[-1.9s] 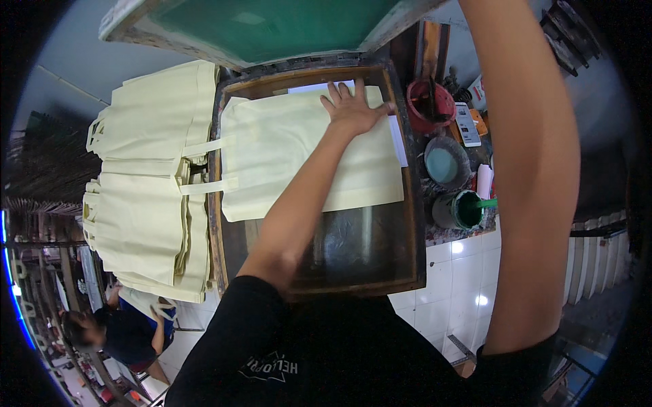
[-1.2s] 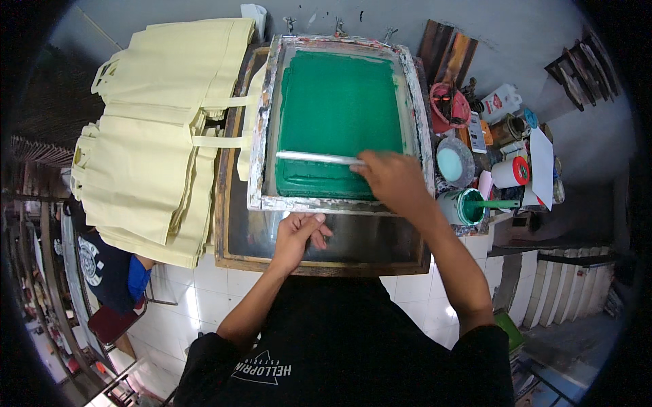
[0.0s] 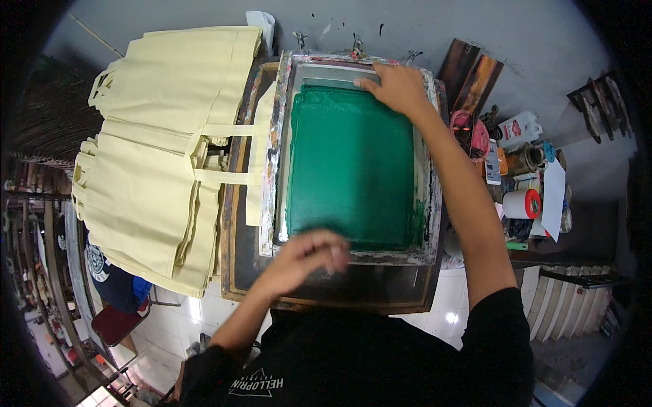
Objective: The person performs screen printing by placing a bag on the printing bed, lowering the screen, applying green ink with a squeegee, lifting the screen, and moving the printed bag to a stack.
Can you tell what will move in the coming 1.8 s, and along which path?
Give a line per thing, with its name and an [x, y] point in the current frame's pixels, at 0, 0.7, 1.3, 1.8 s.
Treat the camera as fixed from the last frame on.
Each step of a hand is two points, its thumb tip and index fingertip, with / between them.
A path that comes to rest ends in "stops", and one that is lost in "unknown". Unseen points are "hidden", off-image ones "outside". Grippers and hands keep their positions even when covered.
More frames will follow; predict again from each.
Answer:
screen printing frame with green ink: [352, 161] [352, 161] [352, 161] [349, 136]
metal squeegee: [344, 74] [342, 146] [338, 240] [377, 138]
left hand: [334, 246]/[343, 243] [315, 147]/[310, 137] [307, 255]/[300, 229] [266, 225]/[185, 171]
right hand: [357, 83]/[379, 74] [355, 155]/[382, 146] [364, 249]/[376, 241] [437, 183]/[455, 158]

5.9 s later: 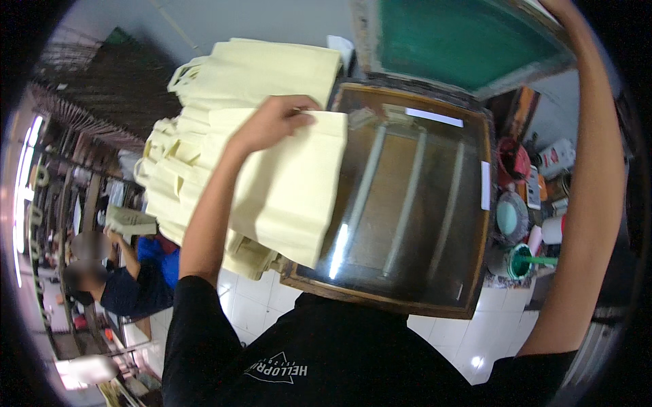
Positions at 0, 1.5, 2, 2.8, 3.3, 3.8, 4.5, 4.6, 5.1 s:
screen printing frame with green ink: hidden hidden hidden [417, 55] [413, 165] [414, 166] [413, 179] stops
metal squeegee: hidden hidden hidden [458, 43] [407, 215] [404, 229] [411, 115] [410, 104] [415, 104]
cream tote bag: [280, 183] [390, 179] [373, 172] [333, 157] stops
left hand: [311, 121]/[315, 115] [474, 178]/[466, 141] unknown

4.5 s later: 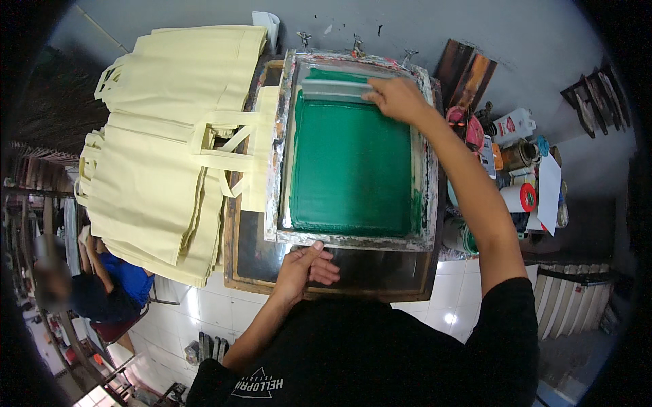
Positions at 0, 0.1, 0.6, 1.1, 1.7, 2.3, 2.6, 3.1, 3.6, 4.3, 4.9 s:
metal squeegee: [344, 90] [343, 78] [350, 77] [335, 66] [320, 103] [348, 149] [359, 107] [348, 67] [353, 72] [346, 144] [340, 225]
left hand: [319, 242]/[328, 257] [318, 244]/[326, 262] [281, 201]/[265, 183] [271, 201]/[261, 181] [267, 203]/[259, 181] [252, 207]/[256, 183] [259, 206]/[261, 182] [285, 143]/[276, 119] [332, 67]/[327, 56] [321, 144]/[313, 133] [308, 237]/[303, 210]
right hand: [364, 99]/[372, 91] [366, 85]/[374, 80] [375, 87]/[381, 81] [347, 70]/[364, 59] [336, 102]/[349, 83] [369, 136]/[372, 123] [384, 115]/[385, 105] [367, 77]/[375, 71] [367, 79]/[390, 77] [362, 151]/[391, 146] [365, 232]/[383, 225]

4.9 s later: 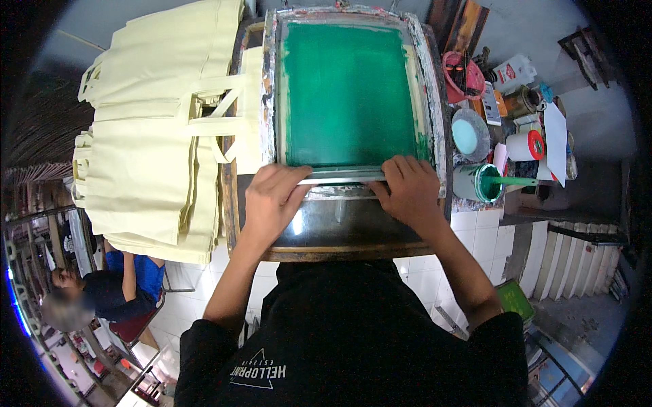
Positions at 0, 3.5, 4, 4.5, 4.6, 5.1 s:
metal squeegee: [343, 176] hidden [349, 141] [342, 176] [340, 175] [330, 32]
cream tote bag: [134, 178] [333, 107] [250, 115] stops
left hand: [310, 193]/[302, 164] [427, 71]/[393, 37] [331, 195]/[341, 199] [336, 200]/[340, 216] [336, 201]/[340, 218] [325, 209]/[340, 209]

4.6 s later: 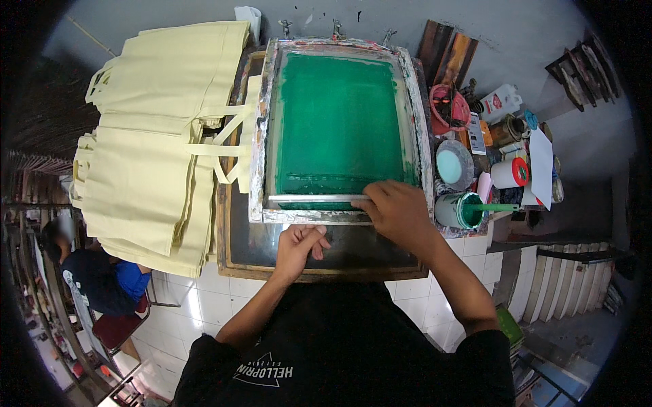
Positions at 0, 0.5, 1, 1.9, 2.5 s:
metal squeegee: [326, 200] [325, 64] [327, 64] [328, 171] [331, 199]
left hand: [322, 225]/[325, 242] [311, 232]/[325, 234] [309, 99]/[307, 87] [303, 172]/[298, 164] [293, 222]/[256, 179]
right hand: [355, 200]/[371, 194] [350, 66]/[360, 61] [338, 74]/[362, 62] [343, 179]/[374, 170] [369, 210]/[375, 198]

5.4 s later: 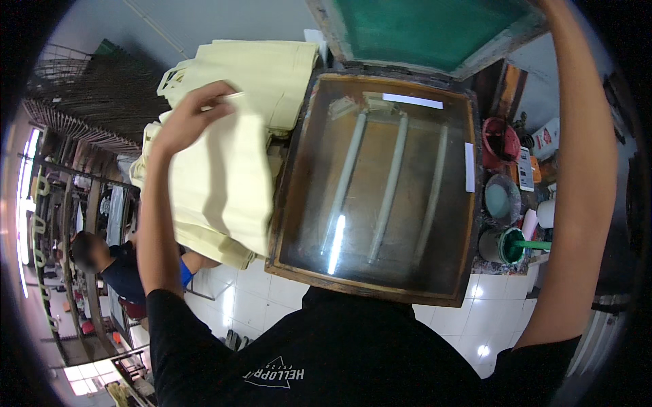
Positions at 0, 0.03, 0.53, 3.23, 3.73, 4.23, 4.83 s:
screen printing frame with green ink: [433, 28] [428, 28] [402, 26] hidden hidden [379, 25] [397, 149]
cream tote bag: [219, 173] [236, 171] [374, 170] [384, 165] [384, 165] [384, 165] [290, 147]
left hand: [233, 111]/[238, 100] [253, 105]/[259, 92] [434, 135]/[443, 116] [458, 157]/[445, 117] unknown

